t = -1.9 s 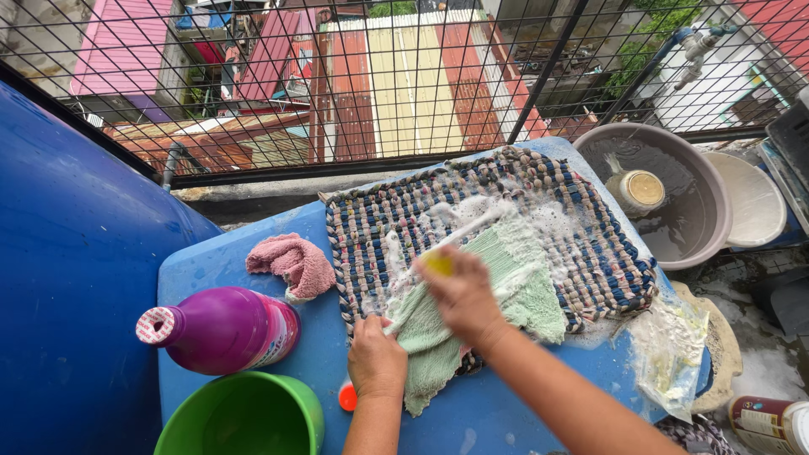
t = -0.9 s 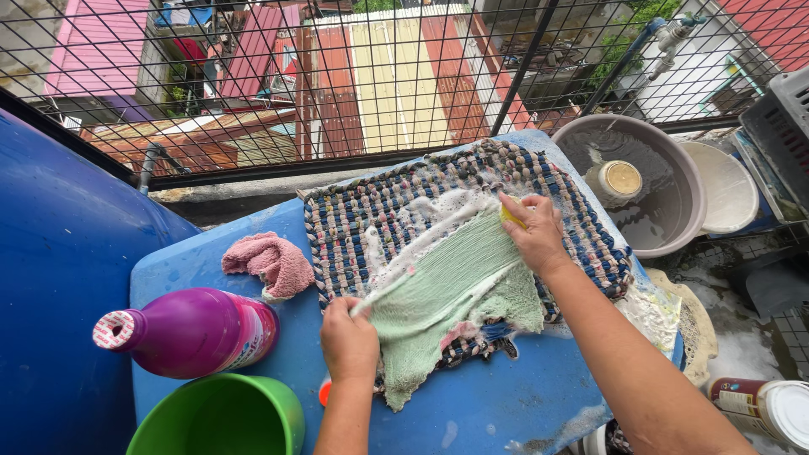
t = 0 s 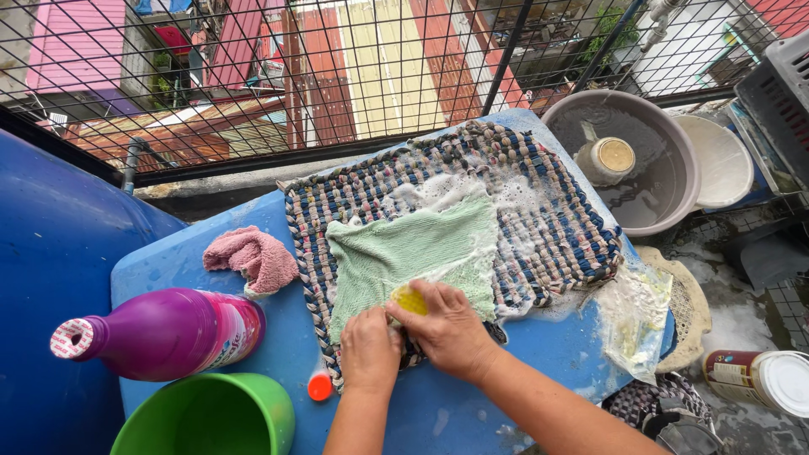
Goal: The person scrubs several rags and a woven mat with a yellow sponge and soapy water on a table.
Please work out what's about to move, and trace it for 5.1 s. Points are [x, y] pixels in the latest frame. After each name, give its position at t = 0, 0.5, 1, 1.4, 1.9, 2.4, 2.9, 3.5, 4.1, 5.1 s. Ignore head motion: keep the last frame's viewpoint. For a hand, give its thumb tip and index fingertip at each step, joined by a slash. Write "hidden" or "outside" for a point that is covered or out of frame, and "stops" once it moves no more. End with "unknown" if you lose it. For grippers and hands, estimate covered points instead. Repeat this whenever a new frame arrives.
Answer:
yellow scrub brush: [411, 301] [415, 278] [446, 238] [483, 201] [497, 238] [462, 230] [421, 250] [418, 243] [443, 210] [468, 196]
left hand: [394, 329]/[387, 315] [393, 333]/[386, 327] [394, 331]/[387, 325] [396, 334]/[388, 328] [396, 332]/[390, 325] [396, 332]/[390, 325] [394, 329]/[390, 325] [393, 329]/[389, 325] [391, 333]/[387, 326] [404, 288]/[405, 277]
right hand: [419, 319]/[395, 297] [414, 306]/[396, 282] [438, 258]/[422, 234] [468, 217]/[456, 194] [479, 253]/[469, 228] [454, 245]/[441, 222] [415, 272]/[399, 249] [416, 262]/[399, 239] [437, 224]/[422, 204] [459, 218]/[447, 191]

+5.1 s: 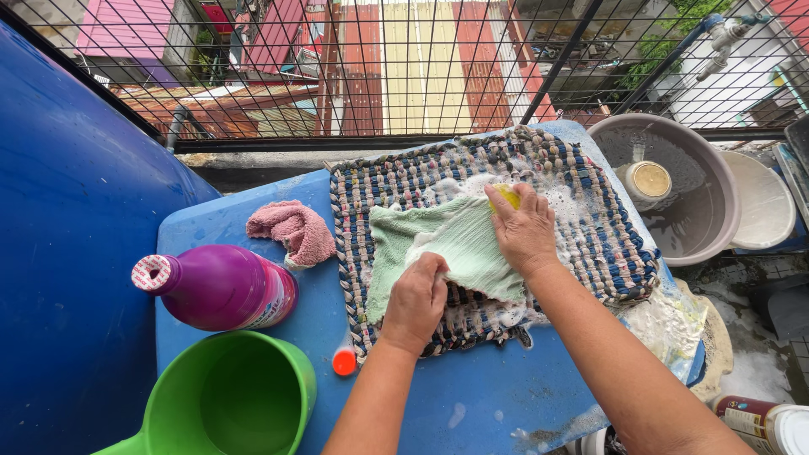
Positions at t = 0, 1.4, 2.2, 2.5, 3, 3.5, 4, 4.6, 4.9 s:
yellow scrub brush: [507, 198] [506, 208] [491, 253] [480, 249] [506, 209] [507, 208] [490, 203] [482, 253] [459, 262]
green and pink two-sided rag: [445, 253] [448, 248] [438, 271] [439, 271] [450, 270] [451, 271] [450, 272] [459, 271] [486, 256]
multicolored woven mat: [488, 239] [488, 239] [480, 265] stops
left hand: [437, 277]/[439, 267] [463, 339]/[438, 272] [443, 346]/[450, 325] [463, 344]/[441, 303] [423, 309]/[410, 292] [421, 308]/[406, 290] [421, 306]/[381, 267] [402, 284]/[396, 283] [426, 253]/[425, 242]
right hand: [495, 218]/[487, 191] [503, 221]/[493, 192] [496, 276]/[476, 242] [478, 274]/[464, 235] [494, 230]/[488, 201] [496, 223]/[489, 194] [478, 218]/[468, 193] [483, 267]/[465, 226] [467, 282]/[423, 233]

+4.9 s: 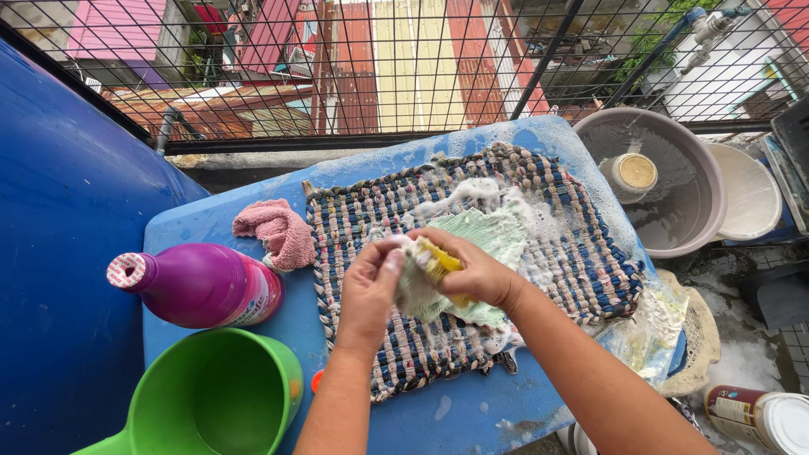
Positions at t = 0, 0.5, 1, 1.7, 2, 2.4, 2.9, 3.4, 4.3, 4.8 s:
yellow scrub brush: [441, 265] [596, 224] [435, 257] [430, 262] [480, 218] [516, 201] [502, 206] [521, 202] [591, 239] [429, 267]
green and pink two-sided rag: [468, 259] [499, 227] [474, 266] [480, 262] [460, 281] [464, 278] [463, 279] [465, 278] [473, 212] [474, 246]
left hand: [409, 257]/[408, 246] [485, 292]/[494, 289] [403, 301]/[392, 298] [398, 316]/[386, 307] [399, 315]/[389, 308] [399, 316]/[387, 308] [400, 317]/[387, 305] [399, 320]/[388, 310] [396, 262]/[406, 257] [403, 311]/[400, 304]
right hand: [449, 286]/[405, 236] [581, 236]/[590, 161] [430, 274]/[428, 238] [432, 282]/[410, 267] [471, 233]/[462, 214] [507, 218]/[490, 198] [500, 222]/[483, 201] [516, 216]/[505, 205] [583, 229]/[578, 199] [426, 295]/[408, 259]

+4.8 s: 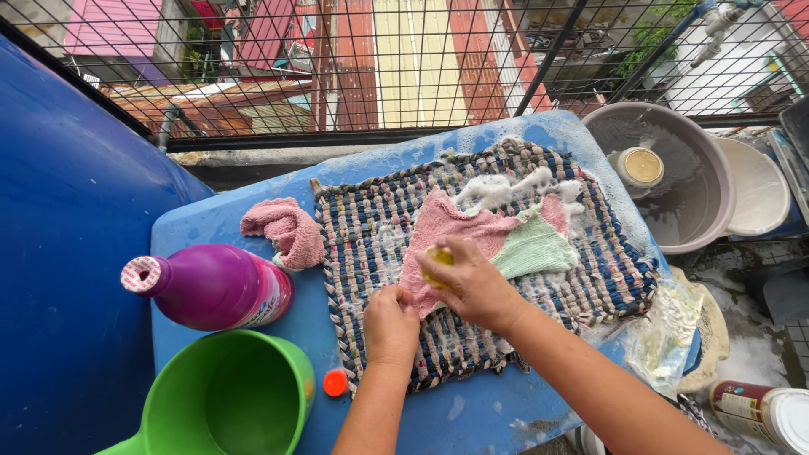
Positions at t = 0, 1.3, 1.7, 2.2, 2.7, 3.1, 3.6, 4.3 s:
yellow scrub brush: [437, 264] [414, 250] [427, 203] [479, 234] [494, 244] [544, 220] [522, 239] [538, 266]
left hand: [411, 309]/[407, 302] [398, 323]/[393, 322] [397, 323]/[392, 322] [397, 320]/[394, 319] [398, 320]/[395, 319] [403, 324]/[399, 321] [438, 250]/[407, 239] [411, 256]/[421, 235]
right hand: [434, 293]/[416, 257] [421, 271]/[396, 260] [423, 225]/[407, 209] [471, 253]/[456, 235] [483, 260]/[471, 241] [536, 234]/[530, 215] [522, 262]/[533, 229] [537, 289]/[535, 271]

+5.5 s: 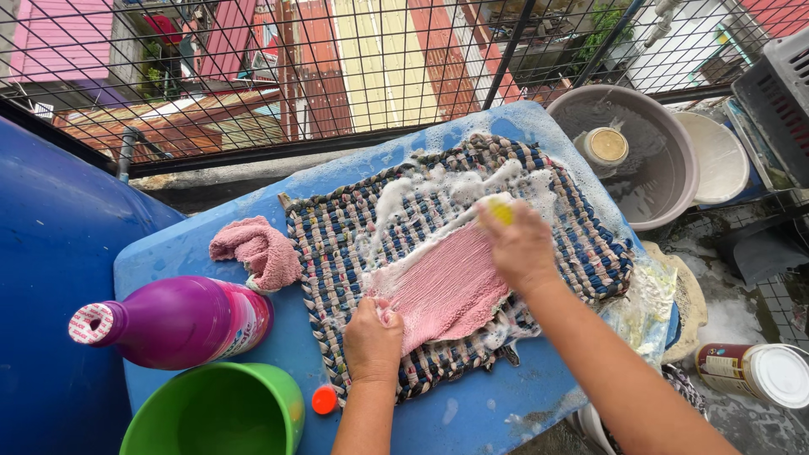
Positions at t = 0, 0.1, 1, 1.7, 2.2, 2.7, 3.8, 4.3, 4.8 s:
yellow scrub brush: [501, 212] [512, 201] [480, 228] [500, 246] [483, 245] [425, 286] [426, 277] [483, 211] [345, 292]
green and pink two-sided rag: [442, 282] [442, 281] [444, 279] [434, 244] [428, 245] [426, 253] [429, 252] [413, 242] [252, 309]
left hand: [388, 314]/[381, 306] [390, 312]/[382, 304] [385, 312]/[379, 306] [424, 292]/[417, 271] [409, 305]/[413, 297] [413, 330]/[407, 320] [411, 325]/[406, 320] [385, 280]/[387, 276] [350, 289]/[295, 276]
right hand: [495, 229]/[480, 206] [507, 219]/[496, 193] [484, 245]/[459, 226] [493, 236]/[518, 212] [469, 262]/[493, 226] [425, 300]/[411, 279] [422, 288]/[407, 264] [476, 216]/[477, 187] [348, 303]/[332, 275]

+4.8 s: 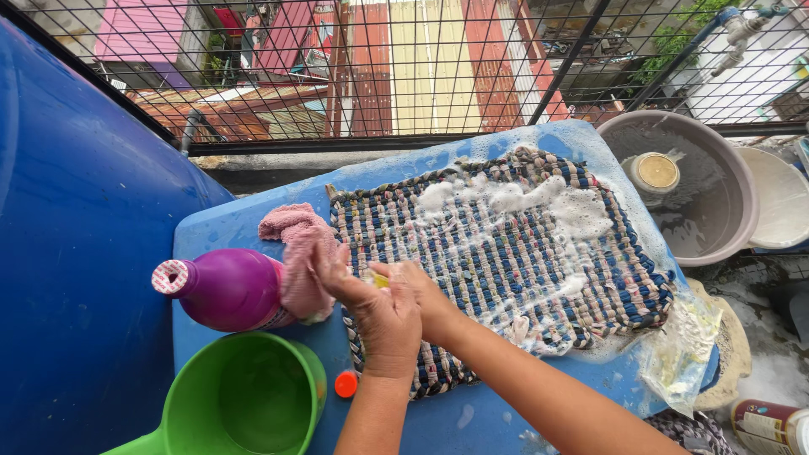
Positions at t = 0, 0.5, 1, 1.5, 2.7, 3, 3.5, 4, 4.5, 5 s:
yellow scrub brush: [378, 281] [428, 281] [429, 281] [377, 321] [384, 332] [360, 192] [517, 184] [474, 177] [485, 172] [572, 222]
green and pink two-sided rag: [305, 278] [311, 307] stops
left hand: [386, 276]/[340, 257] [363, 296]/[334, 268] [377, 332]/[377, 333] [264, 350]/[267, 343] [387, 358]/[342, 326] [392, 351]/[351, 323] [412, 339]/[375, 305] [420, 338]/[376, 302] [416, 340]/[400, 307] [413, 334]/[393, 309]
right hand: [379, 291]/[368, 263] [421, 305]/[405, 278] [425, 306]/[409, 274] [368, 312]/[358, 280] [395, 353]/[361, 338] [366, 217]/[341, 209] [508, 196]/[500, 185] [465, 192]/[452, 181] [462, 192]/[454, 181] [560, 237]/[554, 215]

